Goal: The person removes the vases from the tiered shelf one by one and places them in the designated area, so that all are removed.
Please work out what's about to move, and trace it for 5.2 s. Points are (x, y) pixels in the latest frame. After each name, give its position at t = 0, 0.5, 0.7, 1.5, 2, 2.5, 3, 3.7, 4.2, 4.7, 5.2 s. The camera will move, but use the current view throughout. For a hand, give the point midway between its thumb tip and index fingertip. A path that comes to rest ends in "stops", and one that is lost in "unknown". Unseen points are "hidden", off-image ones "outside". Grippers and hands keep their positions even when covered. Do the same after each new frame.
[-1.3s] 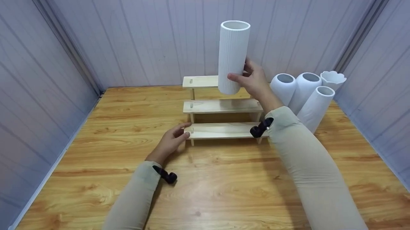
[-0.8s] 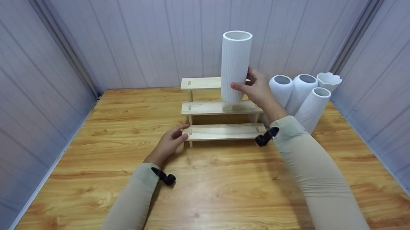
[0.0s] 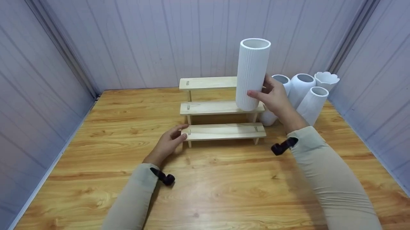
tall white ribbed cylindrical vase: (251, 75) (263, 79) (268, 81) (282, 88) (286, 95) (287, 101) (287, 106) (285, 112) (283, 115) stops
right hand: (249, 80) (259, 85) (265, 86) (279, 92) (282, 98) (283, 105) (283, 110) (281, 117) (279, 119) (279, 122) (283, 120)

